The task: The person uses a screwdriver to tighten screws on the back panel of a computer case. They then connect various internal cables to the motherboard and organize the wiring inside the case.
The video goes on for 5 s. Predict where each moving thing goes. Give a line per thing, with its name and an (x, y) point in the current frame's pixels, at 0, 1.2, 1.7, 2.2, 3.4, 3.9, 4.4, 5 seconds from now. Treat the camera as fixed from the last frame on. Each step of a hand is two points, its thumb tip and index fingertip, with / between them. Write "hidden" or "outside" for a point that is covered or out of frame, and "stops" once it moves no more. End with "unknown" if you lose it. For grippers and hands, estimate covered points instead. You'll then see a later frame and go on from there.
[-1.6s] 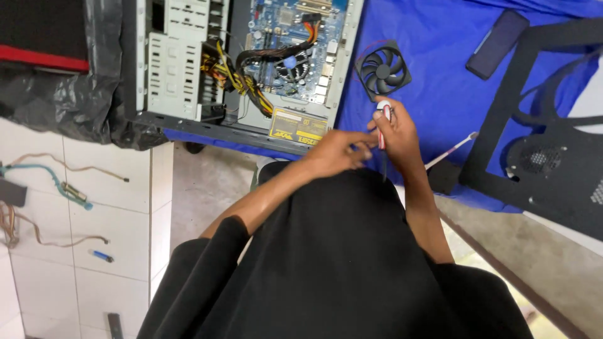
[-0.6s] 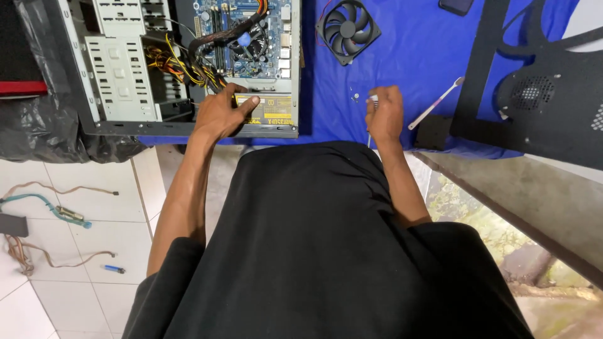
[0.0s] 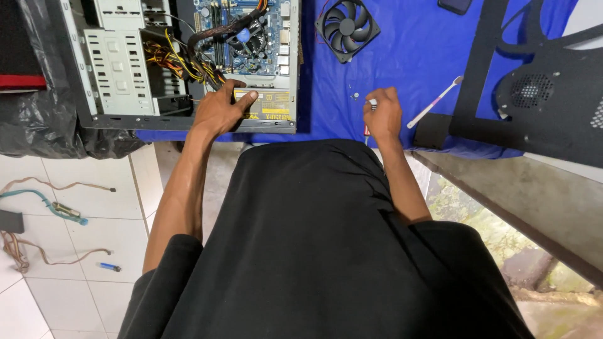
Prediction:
flag-pattern screwdriver: (368, 122) (371, 125) (371, 125) (371, 125) (371, 125) (369, 115) (379, 98) (359, 103)
small silver screw: hidden hidden hidden hidden (314, 115) (303, 116) (297, 111) (294, 113)
left hand: (258, 93)/(245, 89) (257, 93)/(244, 88) (255, 92)/(243, 88) (259, 92)/(246, 87) (309, 110)/(312, 106) (296, 115)/(301, 112) (293, 111)/(287, 102) (291, 111)/(284, 101)
right hand: (369, 104)/(369, 100) (372, 99)/(373, 93) (386, 99)/(386, 96) (370, 101)/(369, 95) (317, 111)/(318, 115) (363, 115)/(377, 101) (411, 89)/(425, 74) (381, 94)/(403, 75)

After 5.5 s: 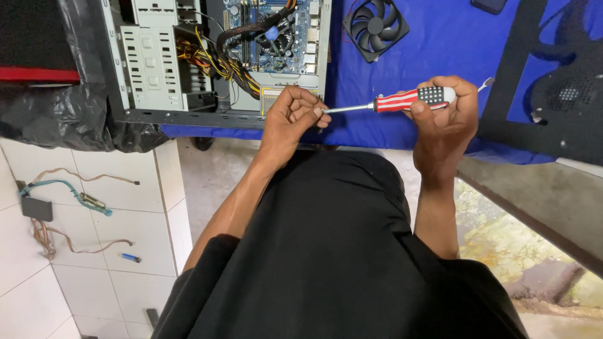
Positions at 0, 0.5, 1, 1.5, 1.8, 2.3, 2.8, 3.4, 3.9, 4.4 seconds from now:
flag-pattern screwdriver: (391, 104) (394, 103) (396, 106) (389, 129) (395, 124) (387, 102) (385, 117) (380, 114) (362, 129) (357, 136)
small silver screw: (323, 111) (326, 109) (328, 111) (334, 113) (345, 112) (360, 110) (374, 109) (336, 99) (315, 101) (312, 107)
left hand: (319, 111)/(314, 100) (321, 110)/(316, 99) (324, 111)/(319, 100) (333, 112)/(333, 103) (361, 128)/(366, 122) (362, 108)/(363, 101) (370, 111)/(373, 102) (333, 102)/(327, 96) (311, 106)/(309, 97) (311, 111)/(306, 103)
right hand: (418, 97)/(440, 80) (421, 100)/(445, 82) (422, 103)/(446, 86) (388, 134)/(396, 111) (390, 131)/(387, 120) (378, 101)/(381, 98) (378, 108)/(374, 108) (376, 126)/(384, 88) (358, 138)/(360, 116) (354, 141)/(356, 123)

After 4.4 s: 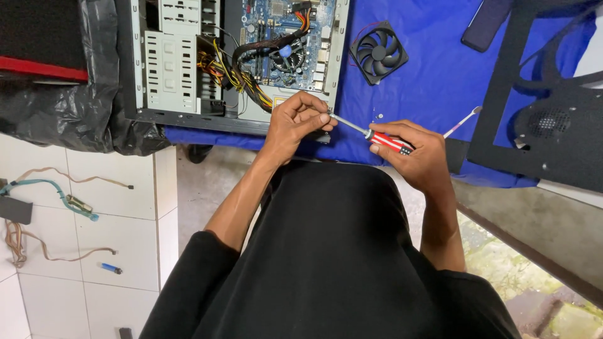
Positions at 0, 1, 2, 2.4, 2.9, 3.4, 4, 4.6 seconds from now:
flag-pattern screwdriver: (376, 137) (403, 153) (392, 131) (386, 128) stops
small silver screw: (330, 114) (370, 135) hidden hidden hidden hidden hidden hidden
black-sleeved power cable bundle: (264, 44) (264, 44) (264, 44) (264, 44) (268, 47) (250, 46) (262, 95) (254, 125)
left hand: (328, 117)/(324, 109) (371, 132)/(372, 123) (371, 134)/(369, 120) (360, 155)/(367, 144) (261, 42)/(259, 27) (234, 44)/(239, 37) (227, 88)/(237, 84) (252, 87)/(254, 91)
right hand: (369, 145)/(372, 128) (398, 163)/(400, 145) (384, 138)/(390, 123) (378, 95)/(378, 87) (353, 107)/(348, 97) (371, 89)/(367, 81) (238, 41)/(244, 36) (263, 87)/(266, 89)

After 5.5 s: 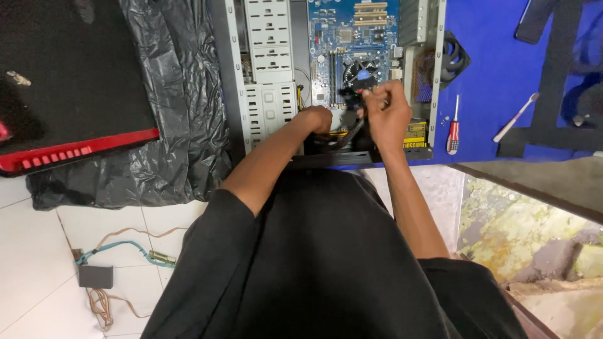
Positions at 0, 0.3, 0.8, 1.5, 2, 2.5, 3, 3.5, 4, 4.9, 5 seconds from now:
black-sleeved power cable bundle: (351, 135) (343, 114) (363, 131) (323, 109) (293, 114) (293, 119) (306, 123) (326, 128) (321, 121) (330, 134) (330, 134)
thin front-panel wires: hidden hidden (318, 89) (319, 104) (320, 114) (326, 80) (319, 35) (323, 65) (303, 71) (338, 63) (347, 70)
left hand: (324, 130)/(321, 127) (328, 118)/(328, 121) (335, 91)/(340, 91) (326, 133)/(320, 124) (305, 138)/(304, 128) (303, 136)/(303, 128) (311, 144)/(318, 138) (317, 138)/(320, 144) (323, 137)/(319, 146) (325, 82)/(320, 45) (348, 87)/(348, 47)
right hand: (369, 91)/(375, 92) (355, 68)/(353, 61) (382, 98)/(385, 91) (354, 74)/(349, 79) (319, 113)/(327, 115) (343, 68)/(338, 80) (357, 16)/(348, 13) (364, 74)/(345, 74) (300, 79)/(299, 78) (358, 60)/(350, 59) (363, 69)/(359, 81)

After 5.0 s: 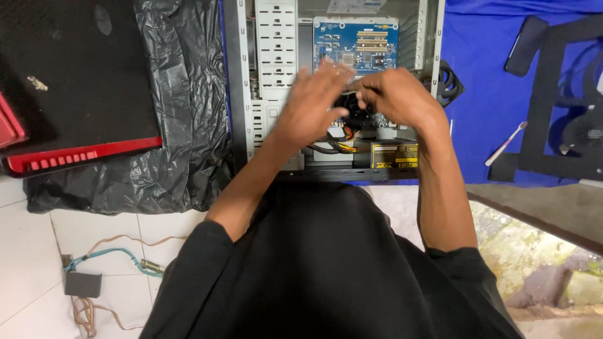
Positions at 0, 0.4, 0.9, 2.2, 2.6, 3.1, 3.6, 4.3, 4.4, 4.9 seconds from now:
thin front-panel wires: (349, 92) (359, 111) (361, 95) (360, 103) (346, 116) (337, 112) (320, 91) stops
left hand: (349, 108)/(350, 72) (351, 120)/(354, 123) (340, 90)/(356, 97) (349, 103)/(354, 101) (352, 130)/(344, 113) (326, 110)/(332, 106) (298, 112)/(299, 107) stops
right hand: (363, 92)/(359, 103) (388, 103)/(382, 98) (382, 94)/(389, 71) (376, 97)/(376, 94) (370, 90)/(374, 88) (364, 93)/(363, 89) (329, 47)/(330, 47) (324, 47)/(322, 47) stops

